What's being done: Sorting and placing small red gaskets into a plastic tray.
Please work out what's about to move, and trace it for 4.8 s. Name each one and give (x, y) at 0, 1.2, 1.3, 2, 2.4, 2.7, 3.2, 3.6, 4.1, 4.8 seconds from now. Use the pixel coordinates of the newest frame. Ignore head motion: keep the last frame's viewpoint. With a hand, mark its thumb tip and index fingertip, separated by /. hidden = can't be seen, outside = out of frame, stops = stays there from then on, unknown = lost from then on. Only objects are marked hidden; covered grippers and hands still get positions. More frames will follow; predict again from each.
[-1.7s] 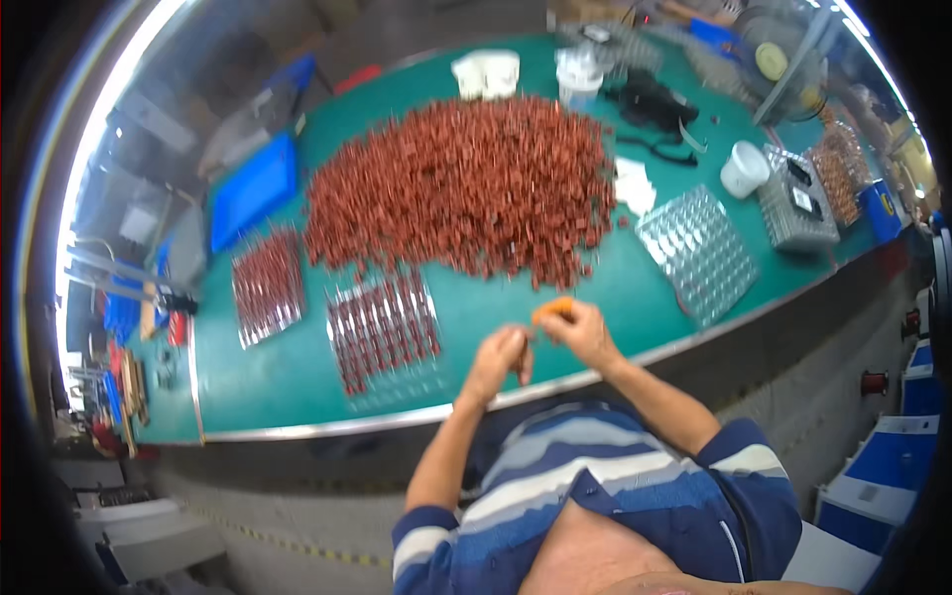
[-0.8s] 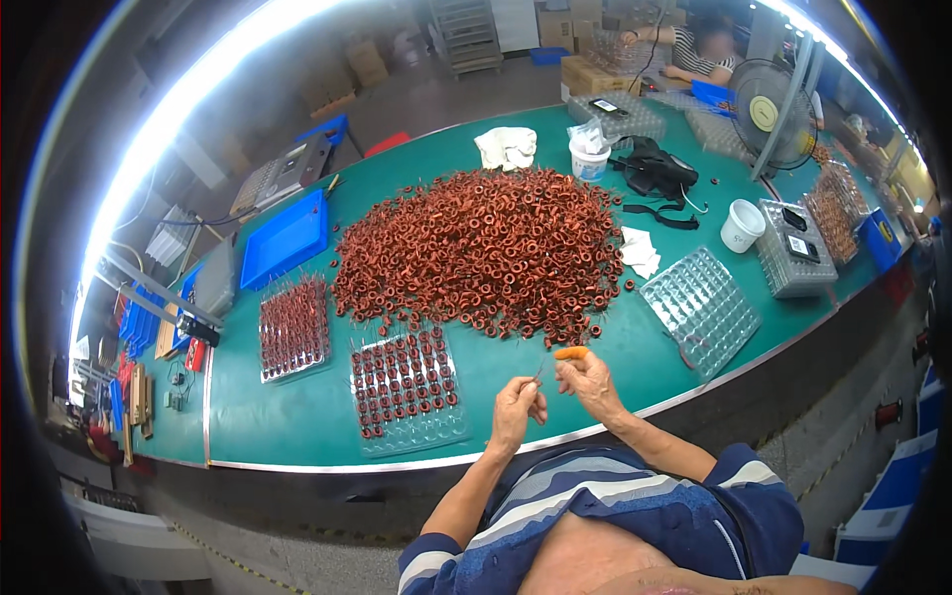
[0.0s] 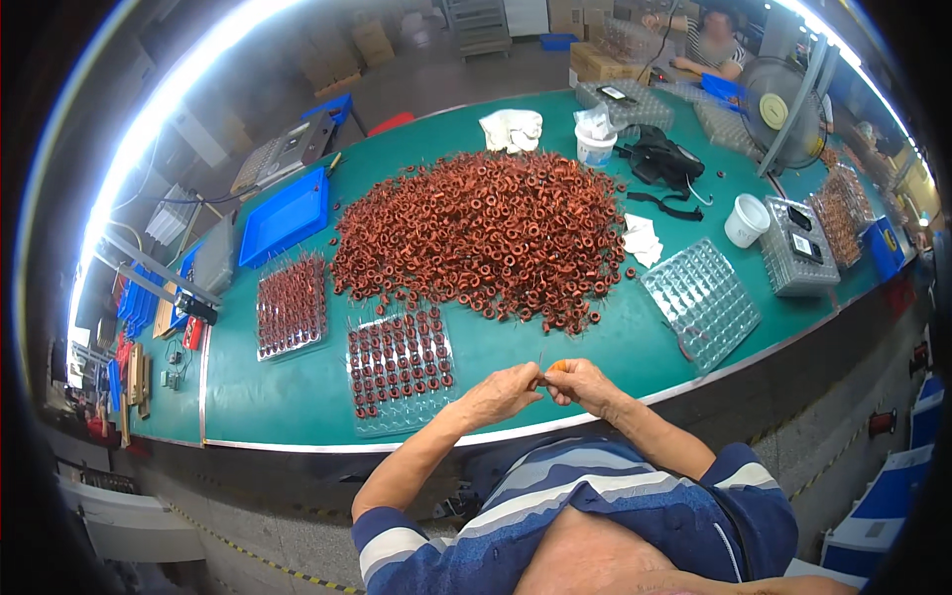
small red wire-wound ring: (537, 381) (423, 390) (418, 392) (395, 401) (384, 405) stops
small red wire-wound ring: hidden hidden hidden (593, 312) (601, 299) (551, 334) (519, 344) (513, 351) (522, 354) (528, 375)
left hand: (536, 393)/(534, 378) (420, 384)/(424, 382) (372, 401)/(373, 398) (376, 399)/(372, 394) (471, 358)/(474, 354) (550, 332)/(560, 330) (533, 346)/(532, 336) (524, 344)/(526, 346) (534, 358)/(535, 342) (528, 368)/(537, 369)
right hand: (547, 370)/(548, 381) (590, 327)/(597, 307) (585, 326)/(590, 301) (603, 304)/(602, 298) (608, 285)/(601, 280) (565, 321)/(559, 311) (551, 344)/(553, 338) (558, 332)/(558, 332) (551, 348)/(543, 352) (559, 347)/(554, 353)

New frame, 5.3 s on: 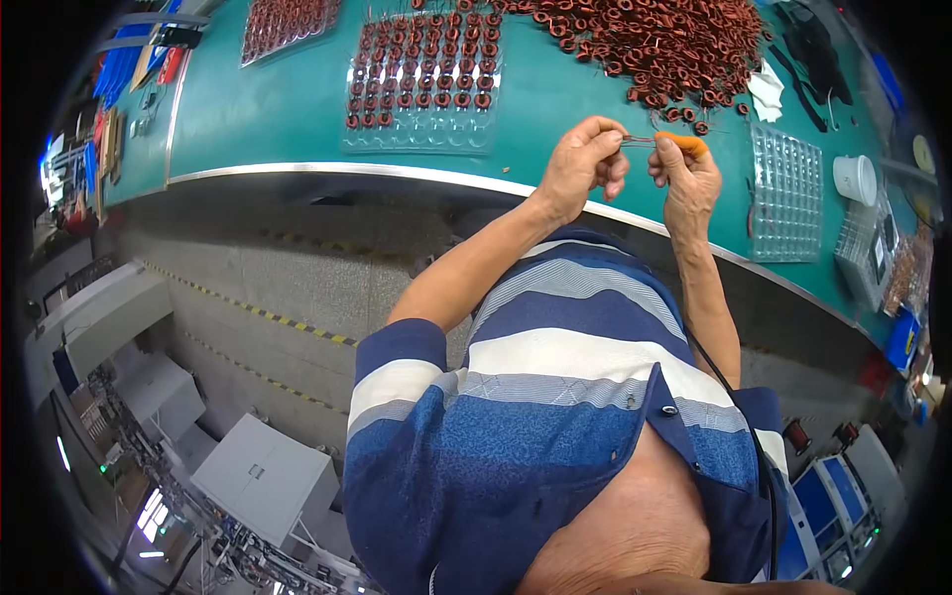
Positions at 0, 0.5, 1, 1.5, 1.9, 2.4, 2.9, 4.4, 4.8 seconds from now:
small red wire-wound ring: (613, 143) (639, 140) (648, 143) (630, 160) (626, 168) (492, 133) (392, 116) (409, 119) (409, 119)
small red wire-wound ring: hidden hidden hidden hidden hidden hidden (690, 133) (618, 129) (599, 122)
left hand: (614, 132)/(624, 138) (619, 150)/(617, 137) (625, 158)/(613, 137) (611, 148)/(623, 150) (602, 151)/(615, 160) (491, 129)/(498, 126) (400, 111)/(398, 107) (623, 112)/(631, 126) (602, 111)/(615, 113)
right hand: (660, 138)/(657, 136) (646, 135)/(632, 147) (642, 139)/(639, 149) (639, 137)/(628, 136) (650, 139)/(631, 140) (684, 119)/(697, 111) (693, 131)/(693, 117) (631, 139)/(642, 143) (649, 129)/(639, 129)

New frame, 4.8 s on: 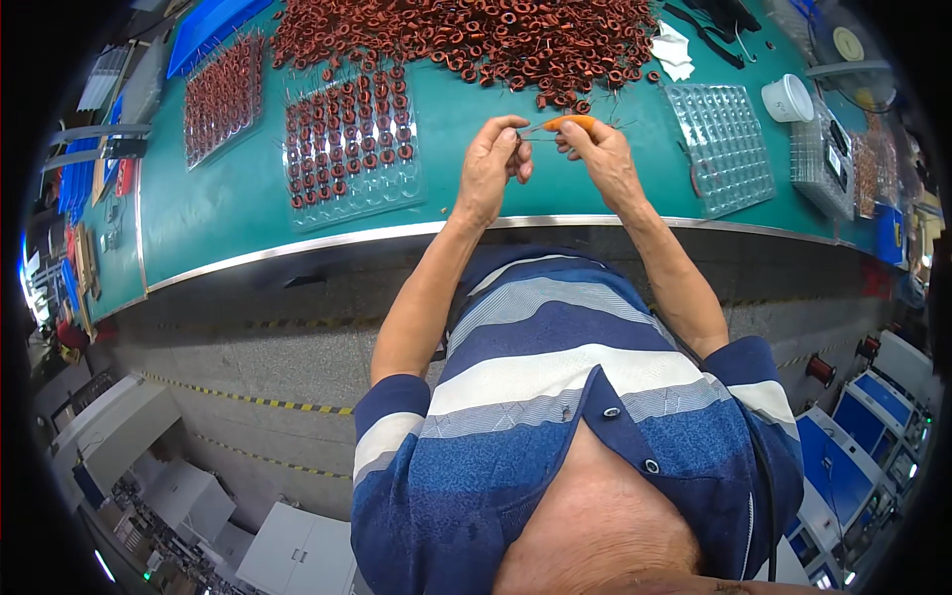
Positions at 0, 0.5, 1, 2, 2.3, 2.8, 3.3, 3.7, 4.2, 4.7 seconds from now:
small red wire-wound ring: (513, 138) (509, 128) (514, 149) (528, 155) (532, 143) (522, 148) (506, 162) (335, 200) (353, 184) (357, 182)
small red wire-wound ring: hidden hidden (609, 129) (609, 129) (609, 129) (609, 129) (609, 129) (612, 133) (618, 131) (541, 148)
left hand: (511, 128)/(526, 125) (519, 139)/(525, 124) (519, 140)/(529, 146) (537, 171)/(531, 147) (545, 160)/(536, 145) (522, 142)/(537, 146) (520, 158)/(524, 153) (343, 196)/(339, 193) (354, 178)/(351, 175) (505, 160)/(508, 148)
right hand: (561, 130)/(555, 132) (572, 118)/(554, 132) (560, 128)/(547, 136) (549, 138)/(540, 155) (555, 138)/(552, 152) (541, 134)/(535, 128) (549, 131)/(535, 144) (606, 140)/(611, 120) (611, 134)/(615, 120) (535, 160)/(543, 123)

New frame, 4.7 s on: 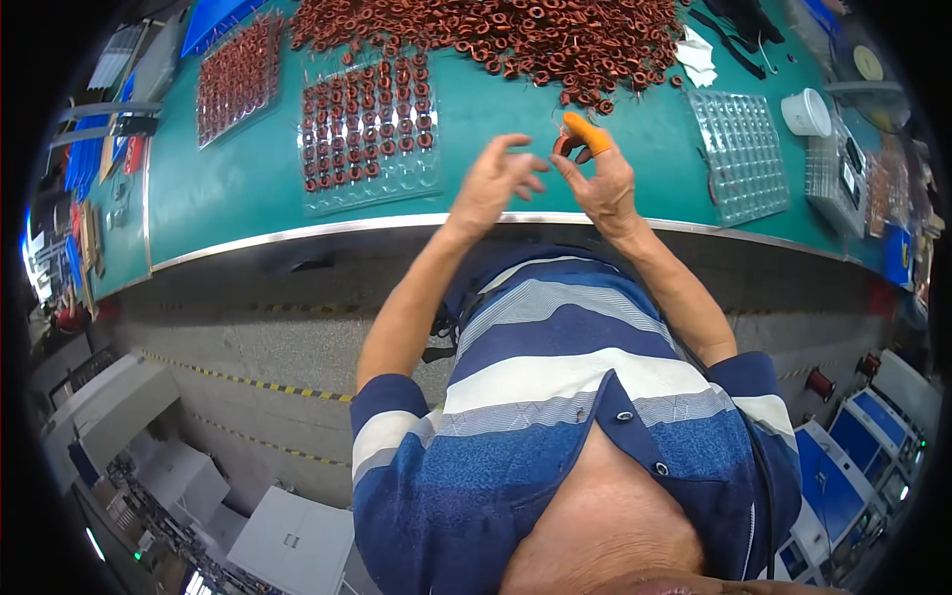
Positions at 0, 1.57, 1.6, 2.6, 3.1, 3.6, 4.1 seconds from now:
small red wire-wound ring: (567, 146) (526, 151) (526, 149) (525, 161) (527, 153) (557, 157) (556, 129)
left hand: (527, 155)/(530, 143) (536, 148)/(540, 145) (535, 146)/(538, 144) (518, 150)/(533, 155) (525, 148)/(539, 147) (555, 182)/(555, 154) (545, 145)/(556, 132)
right hand: (558, 157)/(568, 121) (587, 139)/(579, 135) (583, 141)/(577, 134) (583, 132)/(569, 135) (583, 135)/(577, 132) (575, 142)/(564, 161) (572, 134)/(569, 137)

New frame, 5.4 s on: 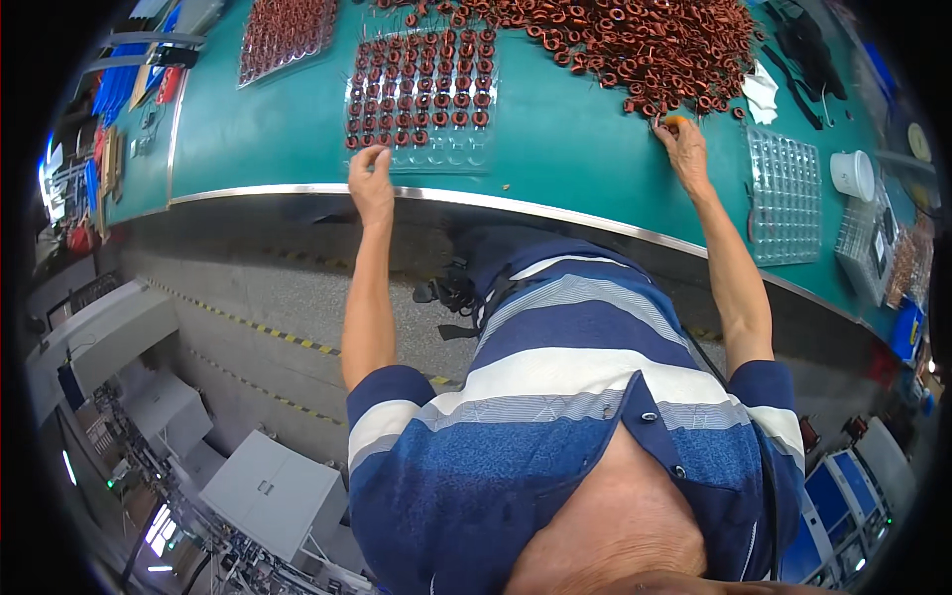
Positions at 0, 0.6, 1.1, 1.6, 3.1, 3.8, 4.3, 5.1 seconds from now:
small red wire-wound ring: (378, 156) (439, 128) (447, 135) stops
small red wire-wound ring: (666, 126) (671, 142) (636, 143) (631, 156) (633, 136) (630, 162) (619, 149) (640, 153)
left hand: (386, 150)/(383, 148) (435, 125)/(435, 127) (629, 148)/(632, 139) (622, 152)/(630, 149) (619, 141)/(623, 127) (622, 162)/(626, 162) (611, 144)/(618, 151) (629, 172)/(620, 151)
right hand: (657, 130)/(666, 119) (665, 150)/(670, 135) (625, 153)/(637, 127) (650, 144)/(644, 138) (663, 150)/(644, 150) (661, 152)/(649, 150) (669, 144)/(660, 147) (646, 154)/(645, 165)

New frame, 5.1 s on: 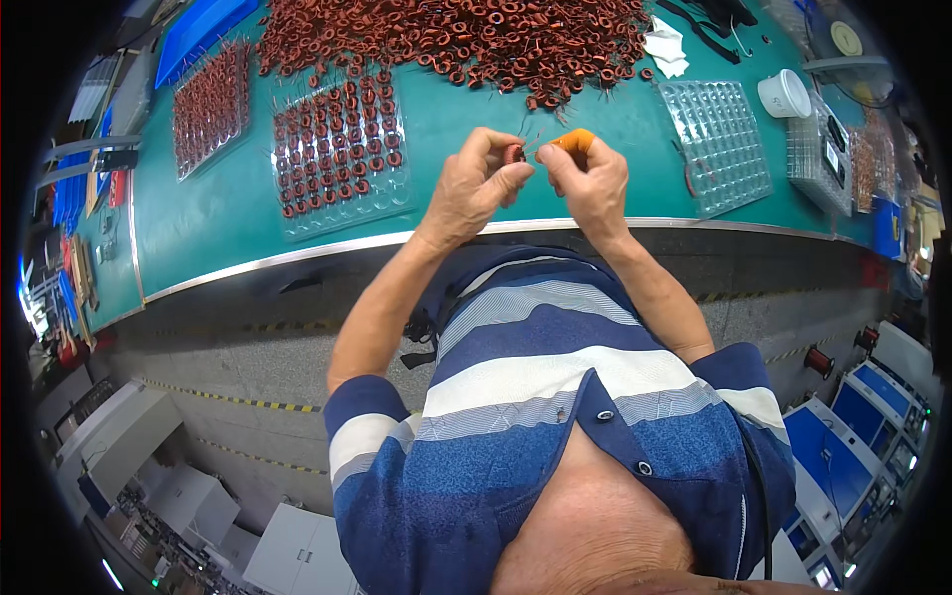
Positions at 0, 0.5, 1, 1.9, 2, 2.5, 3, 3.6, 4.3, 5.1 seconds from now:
small red wire-wound ring: (513, 155) (509, 153) (486, 169) (374, 182) (375, 177) (377, 185) stops
small red wire-wound ring: hidden hidden hidden (586, 124) (586, 126) (522, 158) (533, 176) (502, 163) (505, 158) (511, 168)
left hand: (531, 171)/(519, 154) (516, 153)/(528, 150) (503, 164)/(500, 155) (382, 176)/(380, 173) (382, 171)/(380, 170) (531, 161)/(527, 133) (544, 188)/(539, 167) (513, 168)/(517, 153) (514, 158)/(517, 147) (503, 154)/(524, 167)
right hand: (543, 149)/(547, 160) (532, 140)/(526, 127) (522, 145)/(516, 150) (581, 115)/(578, 109) (586, 114)/(580, 107) (563, 136)/(545, 134) (556, 150)/(554, 141) (562, 145)/(559, 148) (550, 149)/(531, 154) (551, 142)/(543, 151)

